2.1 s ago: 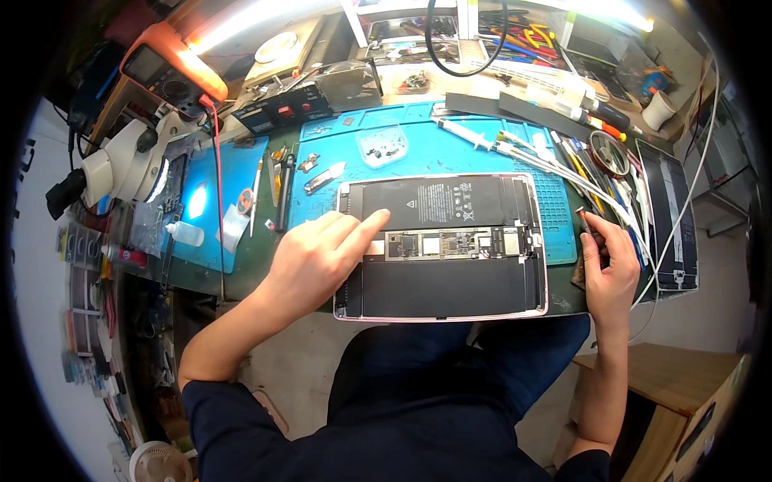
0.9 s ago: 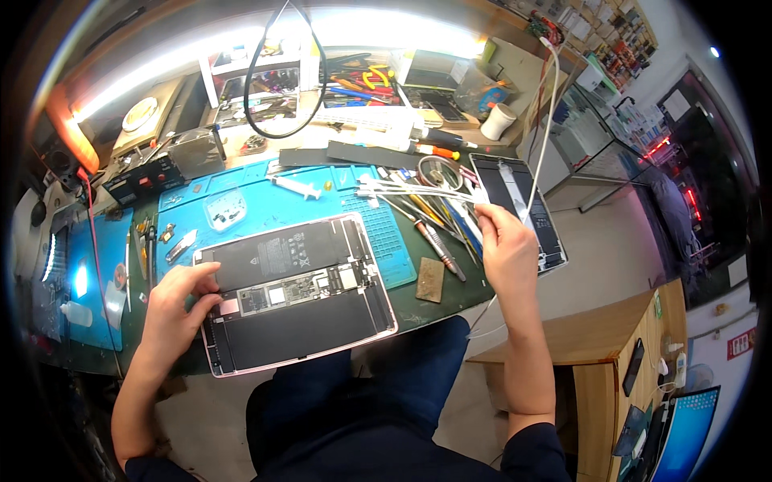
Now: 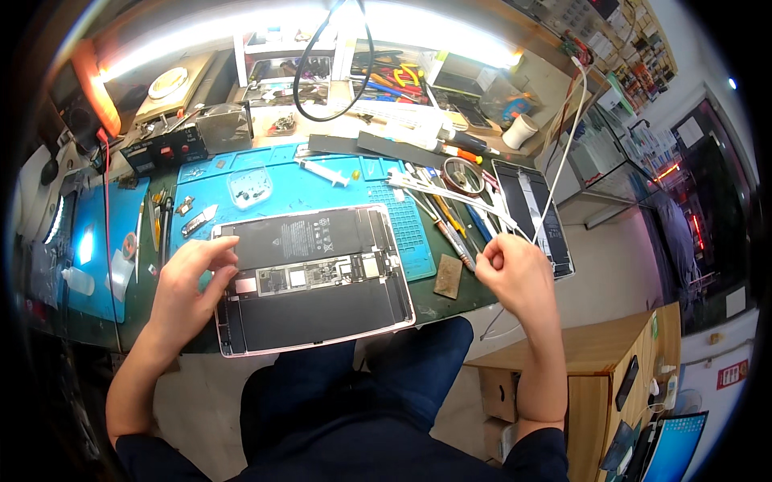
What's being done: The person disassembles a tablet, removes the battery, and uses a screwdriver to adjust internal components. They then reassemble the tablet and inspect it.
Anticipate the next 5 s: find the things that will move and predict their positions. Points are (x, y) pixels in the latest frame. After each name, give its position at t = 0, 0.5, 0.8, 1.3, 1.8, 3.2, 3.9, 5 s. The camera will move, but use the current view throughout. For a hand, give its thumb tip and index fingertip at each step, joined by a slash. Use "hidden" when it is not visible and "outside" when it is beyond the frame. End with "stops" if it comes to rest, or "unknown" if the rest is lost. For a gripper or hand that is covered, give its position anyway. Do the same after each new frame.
metal tweezers with yellow band: hidden (422, 363) (363, 344) (401, 272) (401, 272) (437, 265) (424, 276) (438, 295)
left hand: (233, 277)/(238, 241) (354, 383)/(358, 372) (351, 355)/(342, 338) (342, 360)/(338, 282) (339, 357)/(338, 283) (356, 328)/(374, 276) (362, 287)/(387, 249) (356, 309)/(385, 279)
right hand: (480, 258)/(488, 258) (404, 397)/(400, 360) (382, 350)/(367, 324) (380, 284)/(381, 273) (377, 283)/(375, 272) (424, 270)/(424, 263) (402, 281)/(401, 269) (417, 294)/(419, 272)

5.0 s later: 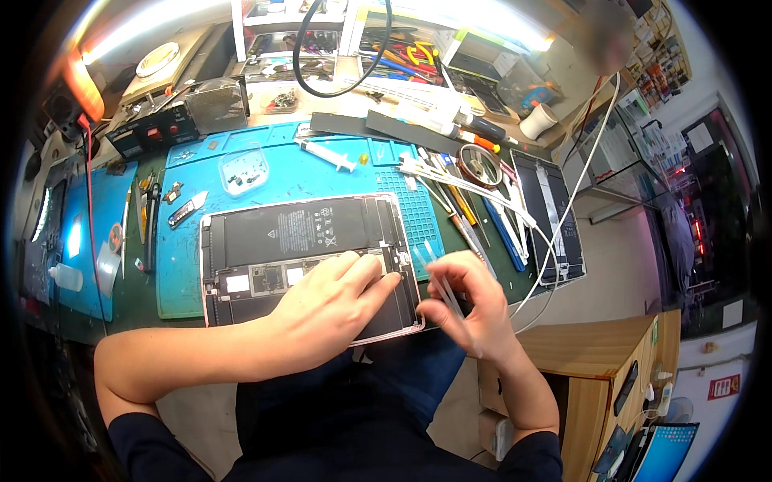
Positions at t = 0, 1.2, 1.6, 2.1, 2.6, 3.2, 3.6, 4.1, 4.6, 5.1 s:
metal tweezers with yellow band: (450, 298) (450, 312) (449, 313) (449, 316) (450, 310) (448, 310) (447, 310) (449, 311) (450, 314) (445, 319)
right hand: (428, 296)/(430, 272) (423, 301)/(422, 285) (422, 302)/(421, 286) (424, 303)/(424, 287) (426, 292)/(432, 277) (426, 292)/(430, 277) (426, 291)/(429, 276) (427, 292)/(431, 276) (425, 300)/(429, 285) (418, 301)/(425, 287)

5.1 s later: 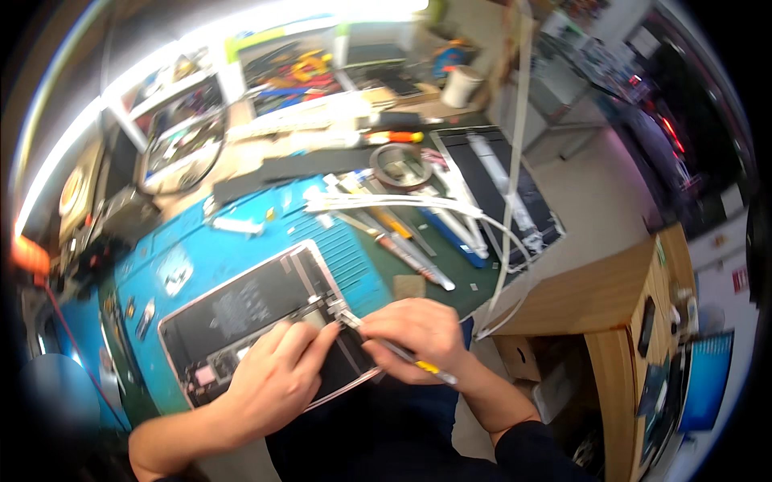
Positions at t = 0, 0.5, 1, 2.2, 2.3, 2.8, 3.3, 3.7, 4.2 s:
silver tablet housing with black battery: (498, 190) (498, 190) (498, 190) (498, 190) (498, 190) (498, 190) (498, 190) (503, 188) (609, 193)
metal tweezers with yellow band: (404, 352) (383, 355) (380, 357) (380, 355) (379, 355) (380, 352) (513, 250) (561, 204) (628, 260)
left hand: (313, 372)/(335, 324) (281, 363)/(315, 327) (284, 356)/(318, 321) (285, 358)/(318, 321) (286, 358)/(318, 320) (285, 358)/(318, 324) (291, 365)/(323, 327) (300, 360)/(327, 321) (304, 355)/(327, 317)
right hand: (372, 340)/(371, 328) (356, 344)/(359, 330) (353, 344)/(355, 330) (353, 343)/(355, 328) (353, 343)/(355, 328) (353, 343)/(357, 328) (577, 231)/(582, 220) (540, 205)/(544, 214) (622, 245)/(621, 239)

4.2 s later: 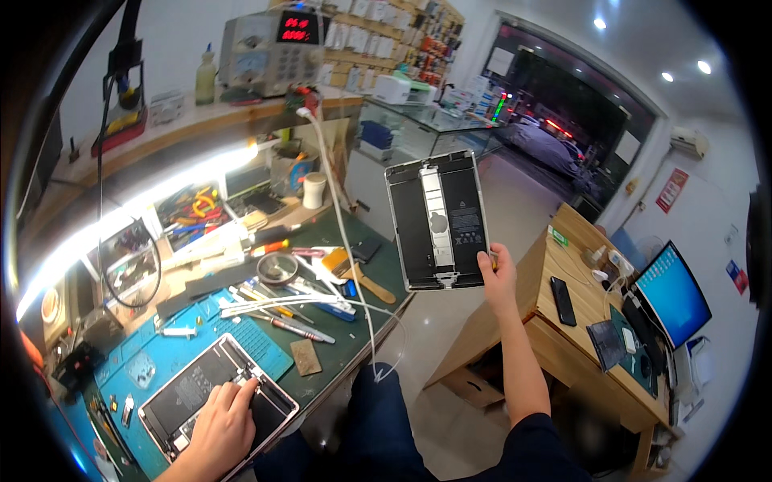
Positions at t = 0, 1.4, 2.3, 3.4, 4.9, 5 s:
silver tablet housing with black battery: (438, 222) (320, 363) (306, 338) (340, 327) (338, 348) (331, 353)
left hand: (247, 418)/(252, 384) (355, 444)/(302, 366) (310, 429)/(315, 373) (319, 421)/(393, 399) (310, 361)/(229, 324) (322, 363)/(251, 337)
right hand: (480, 253)/(481, 248) (367, 402)/(351, 420) (356, 372)/(330, 390) (370, 271)/(332, 239) (385, 360)/(428, 339) (374, 363)/(414, 346)

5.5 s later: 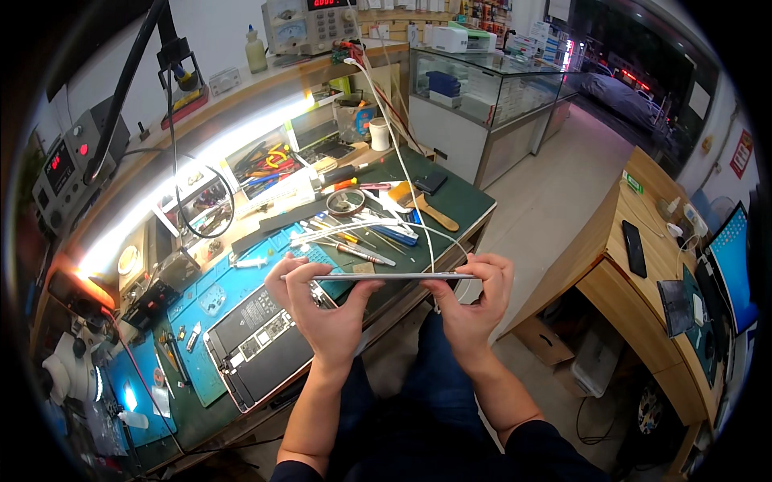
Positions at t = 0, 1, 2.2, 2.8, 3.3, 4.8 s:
silver tablet housing with black battery: (393, 277) (393, 278) (451, 244) (462, 294) (395, 265) (406, 267)
left hand: (375, 281)/(325, 269) (380, 282)/(324, 272) (456, 318)/(442, 256) (387, 323)/(388, 289) (370, 273)/(323, 247) (381, 274)/(332, 268)
right hand: (421, 282)/(460, 272) (423, 284)/(459, 275) (448, 305)/(420, 303) (514, 271)/(568, 216) (433, 270)/(462, 250) (444, 271)/(483, 246)

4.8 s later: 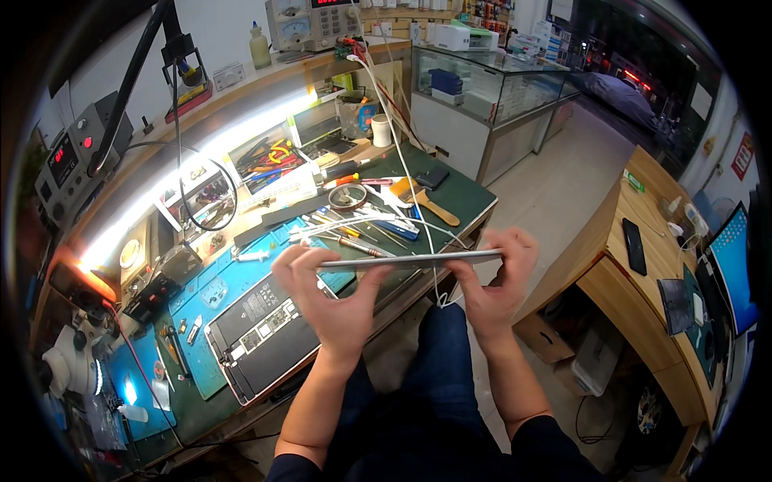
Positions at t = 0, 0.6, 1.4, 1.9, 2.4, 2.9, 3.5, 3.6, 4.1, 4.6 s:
silver tablet housing with black battery: (408, 259) (466, 286) (462, 294) (461, 269) (421, 256) (401, 264) (402, 264) (403, 265) (404, 278) (407, 284)
left hand: (383, 266)/(334, 259) (467, 377)/(455, 294) (477, 365)/(459, 294) (406, 302)/(403, 271) (371, 271)/(350, 261) (385, 278)/(354, 270) (386, 276)/(357, 273) (386, 277)/(357, 273) (375, 305)/(358, 301) (364, 313)/(361, 310)
right hand: (445, 263)/(484, 239) (479, 249)/(466, 222) (478, 250)/(456, 234) (499, 250)/(512, 227) (449, 258)/(495, 223) (423, 273)/(453, 259) (423, 273)/(453, 262) (422, 274)/(453, 262) (443, 289)/(456, 277) (454, 295)/(464, 294)

